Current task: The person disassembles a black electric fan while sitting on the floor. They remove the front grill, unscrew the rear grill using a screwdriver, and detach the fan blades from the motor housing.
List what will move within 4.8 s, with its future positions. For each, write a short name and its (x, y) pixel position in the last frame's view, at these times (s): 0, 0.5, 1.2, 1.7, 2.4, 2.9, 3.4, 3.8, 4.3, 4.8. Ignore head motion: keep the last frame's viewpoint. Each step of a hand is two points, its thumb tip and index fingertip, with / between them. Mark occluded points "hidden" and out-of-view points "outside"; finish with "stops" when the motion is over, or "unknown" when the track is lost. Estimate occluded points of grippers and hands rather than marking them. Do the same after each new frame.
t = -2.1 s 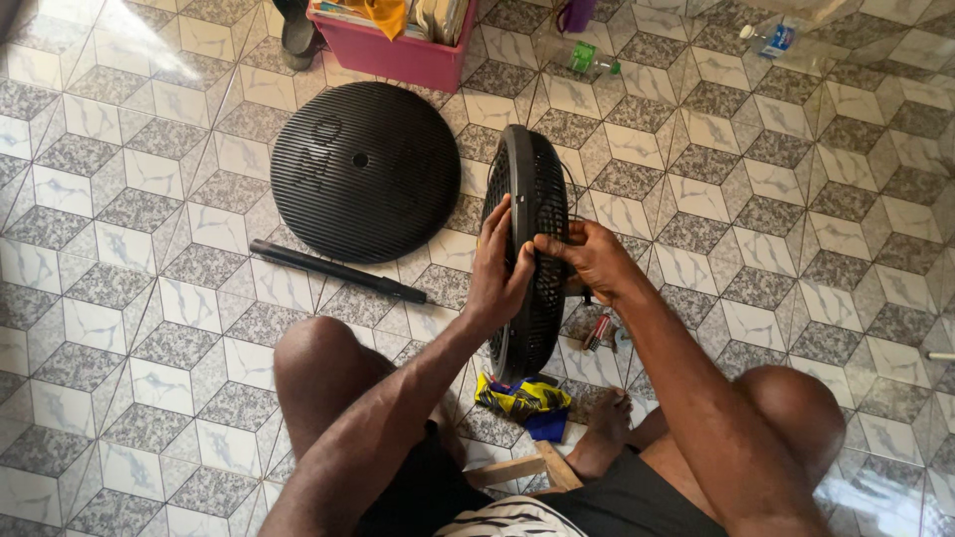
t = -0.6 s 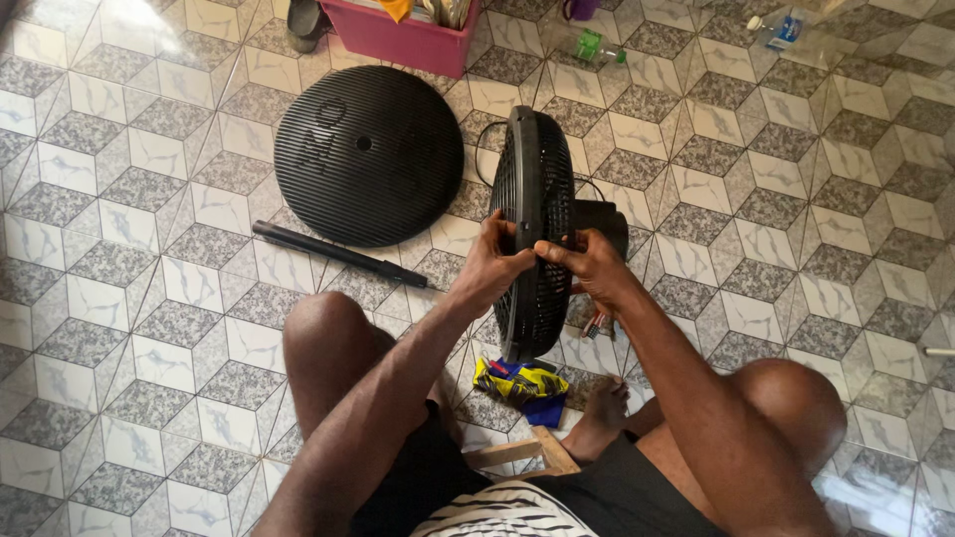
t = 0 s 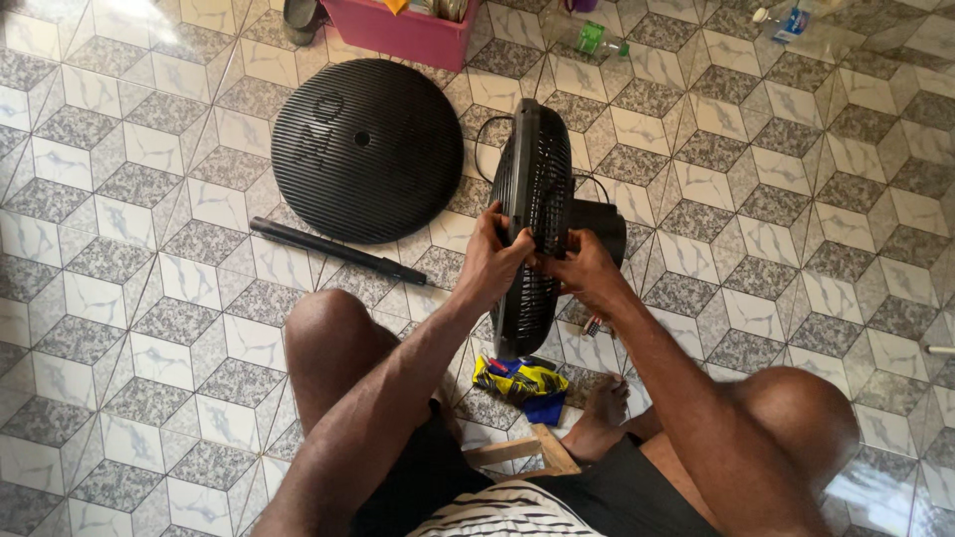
black front fan grill with yellow badge: (513, 227) (509, 227) (509, 231) (514, 229) (514, 230) (514, 230) (505, 243) (500, 249) (508, 218) (509, 224)
black fan head with rear grill, motor and blades: (549, 231) (551, 230) (557, 235) (559, 233) (571, 238) (571, 238) (557, 245) (551, 251) (555, 223) (554, 228)
left hand: (530, 231)/(509, 220) (522, 230)/(507, 219) (532, 242)/(503, 185) (533, 241)/(507, 198) (539, 255)/(520, 206) (550, 261)/(531, 208) (541, 193)/(508, 190) (539, 190)/(520, 218) (539, 210)/(511, 204) (533, 249)/(512, 231)
right hand: (529, 262)/(537, 246) (546, 259)/(565, 238) (553, 245)/(570, 242) (550, 240)/(595, 219) (569, 188)/(620, 196) (570, 183)/(563, 210) (550, 210)/(549, 226) (539, 226)/(542, 237) (530, 246)/(540, 230) (536, 261)/(548, 258)

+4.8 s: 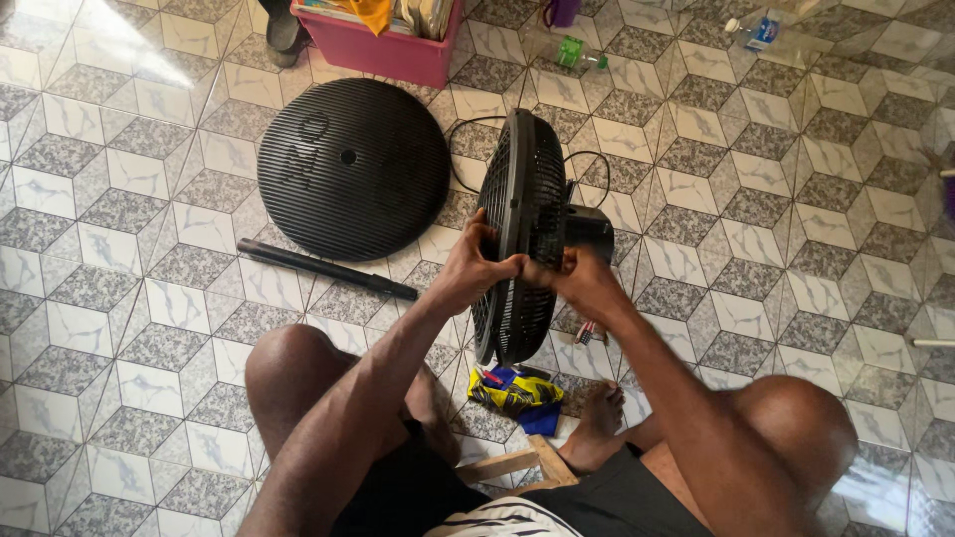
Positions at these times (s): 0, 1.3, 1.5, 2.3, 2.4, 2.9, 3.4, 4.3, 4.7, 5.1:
black front fan grill with yellow badge: (498, 236) (505, 241) (508, 242) (519, 228) (520, 229) (494, 245) (489, 244) (486, 245) (491, 254) (499, 259)
black fan head with rear grill, motor and blades: (543, 239) (553, 245) (557, 247) (572, 239) (573, 240) (537, 243) (535, 246) (534, 246) (544, 258) (555, 264)
left hand: (522, 261)/(502, 243) (538, 276)/(505, 243) (536, 280)/(506, 244) (530, 326)/(511, 254) (530, 322)/(506, 238) (542, 217)/(494, 190) (519, 201)/(491, 188) (509, 220)/(486, 199) (536, 245)/(496, 217) (558, 266)/(508, 228)
right hand: (527, 272)/(539, 268) (550, 206)/(573, 194) (548, 212)/(569, 206) (558, 236)/(565, 228) (558, 236)/(565, 229) (509, 283)/(556, 242) (503, 285)/(551, 246) (526, 264)/(566, 244) (550, 220)/(568, 233) (551, 211)/(571, 242)

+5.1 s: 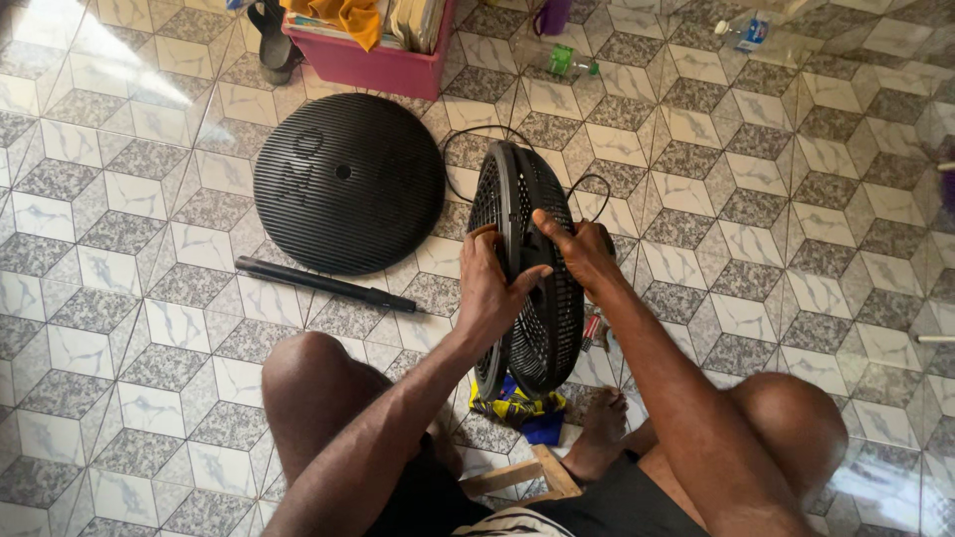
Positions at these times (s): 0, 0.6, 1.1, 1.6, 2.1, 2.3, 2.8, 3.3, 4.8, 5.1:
black front fan grill with yellow badge: (489, 268) (495, 272) (496, 282) (491, 262) (482, 240) (477, 244) (472, 243) (473, 246) (484, 263) (477, 270)
black fan head with rear grill, motor and blades: (546, 272) (546, 275) (545, 282) (536, 265) (526, 241) (523, 244) (518, 246) (518, 247) (533, 265) (525, 271)
left hand: (548, 274)/(498, 237) (548, 271)/(508, 255) (544, 245)/(489, 229) (521, 239)/(495, 207) (516, 244)/(474, 218) (505, 233)/(469, 217) (493, 230)/(462, 217) (496, 237)/(465, 221) (517, 259)/(473, 249) (509, 241)/(471, 213)
right hand: (540, 220)/(562, 249) (539, 227)/(561, 227) (534, 247)/(531, 251) (520, 259)/(542, 240) (503, 306)/(548, 245) (492, 314)/(538, 247) (495, 312)/(539, 248) (508, 282)/(518, 282) (523, 243)/(560, 212) (512, 261)/(519, 241)

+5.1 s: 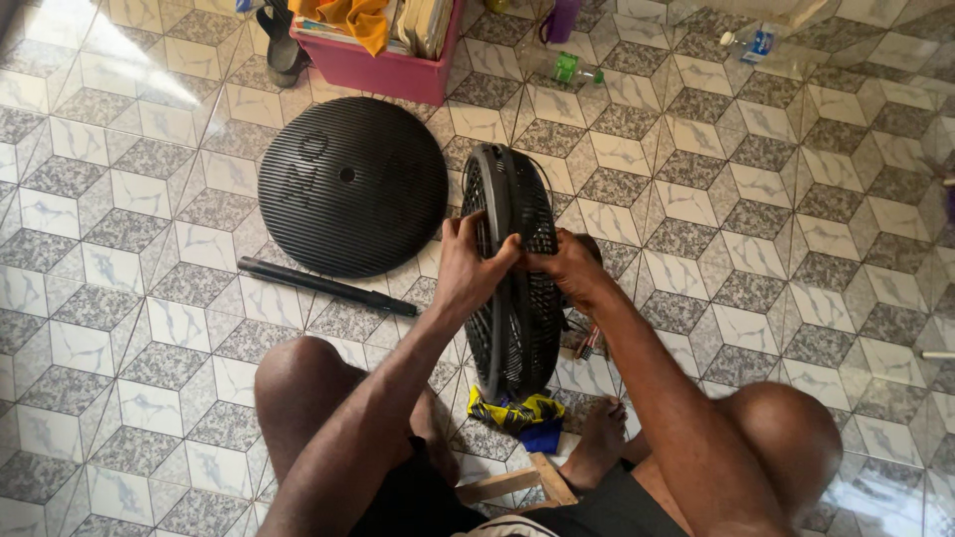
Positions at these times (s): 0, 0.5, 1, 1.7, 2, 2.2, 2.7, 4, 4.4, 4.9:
black front fan grill with yellow badge: (483, 268) (467, 267) (455, 265) (431, 257) (426, 255) (426, 255) (430, 255) (443, 229) stops
black fan head with rear grill, motor and blades: (531, 272) (527, 265) (532, 262) (520, 270) (533, 258) (548, 246) (561, 232) (561, 257) stops
left hand: (516, 241)/(478, 212) (486, 226)/(467, 206) (450, 224)/(442, 231) (438, 222)/(429, 223) (429, 221)/(421, 221) (427, 222)/(420, 221) (433, 220)/(426, 219) (432, 207)/(417, 199) stops
right hand: (518, 260)/(525, 241) (532, 252)/(571, 222) (542, 259)/(583, 215) (586, 248)/(592, 259) (613, 243)/(614, 257) (633, 240)/(641, 256) (642, 258)/(644, 272) (577, 347)/(573, 348) (551, 355)/(544, 362) (540, 347)/(506, 381)

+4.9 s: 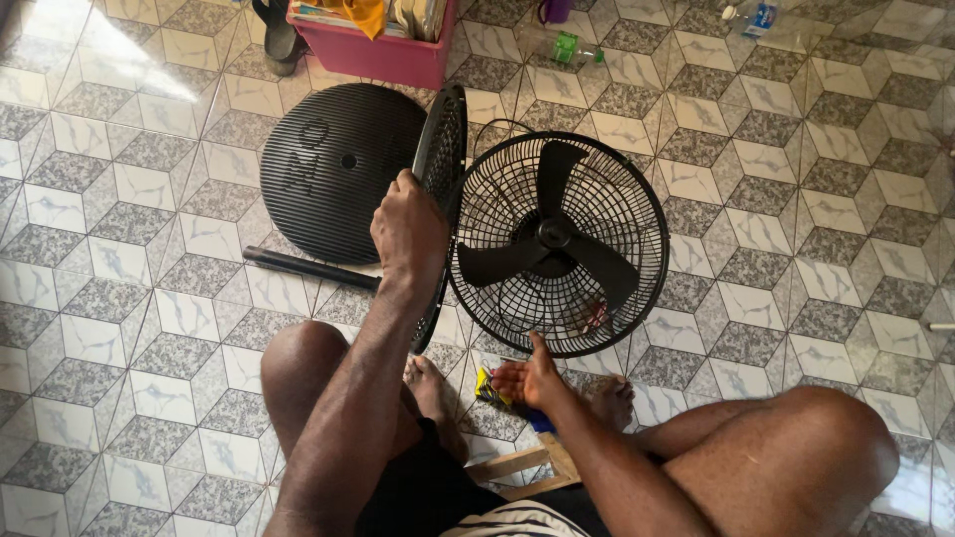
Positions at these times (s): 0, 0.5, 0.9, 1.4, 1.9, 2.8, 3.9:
black front fan grill with yellow badge: (436, 216) (426, 214) (413, 212) (410, 202) (433, 214) (337, 193) (310, 159)
left hand: (421, 188)/(409, 186) (404, 188)/(391, 182) (384, 186)/(378, 180) (416, 163)/(387, 147) (473, 326)/(462, 231) (403, 276)/(380, 224) (402, 224)/(385, 206)
right hand: (537, 332)/(504, 367) (412, 349)/(438, 286) (412, 340)/(420, 292) (446, 298)/(454, 316) (485, 269)/(496, 275) (409, 239)/(398, 237) (392, 240)/(393, 232)

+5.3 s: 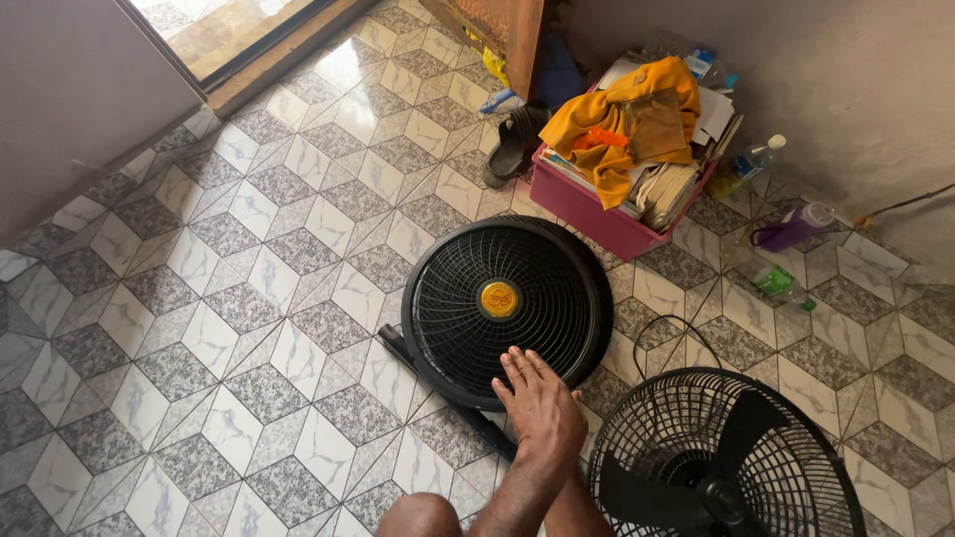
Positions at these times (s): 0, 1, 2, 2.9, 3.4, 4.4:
black fan head with rear grill, motor and blades: (719, 489) (719, 489) (719, 489) (645, 465) (606, 491) outside
left hand: (575, 390)/(525, 350) (584, 397)/(549, 349) (622, 504)/(598, 483) (529, 502)/(522, 506) (484, 499)/(479, 504) (638, 536)/(615, 507)
right hand: (539, 362)/(535, 362) (595, 415)/(583, 421) (718, 532)/(706, 516) outside/(704, 532) outside/(697, 532) outside/(747, 529)

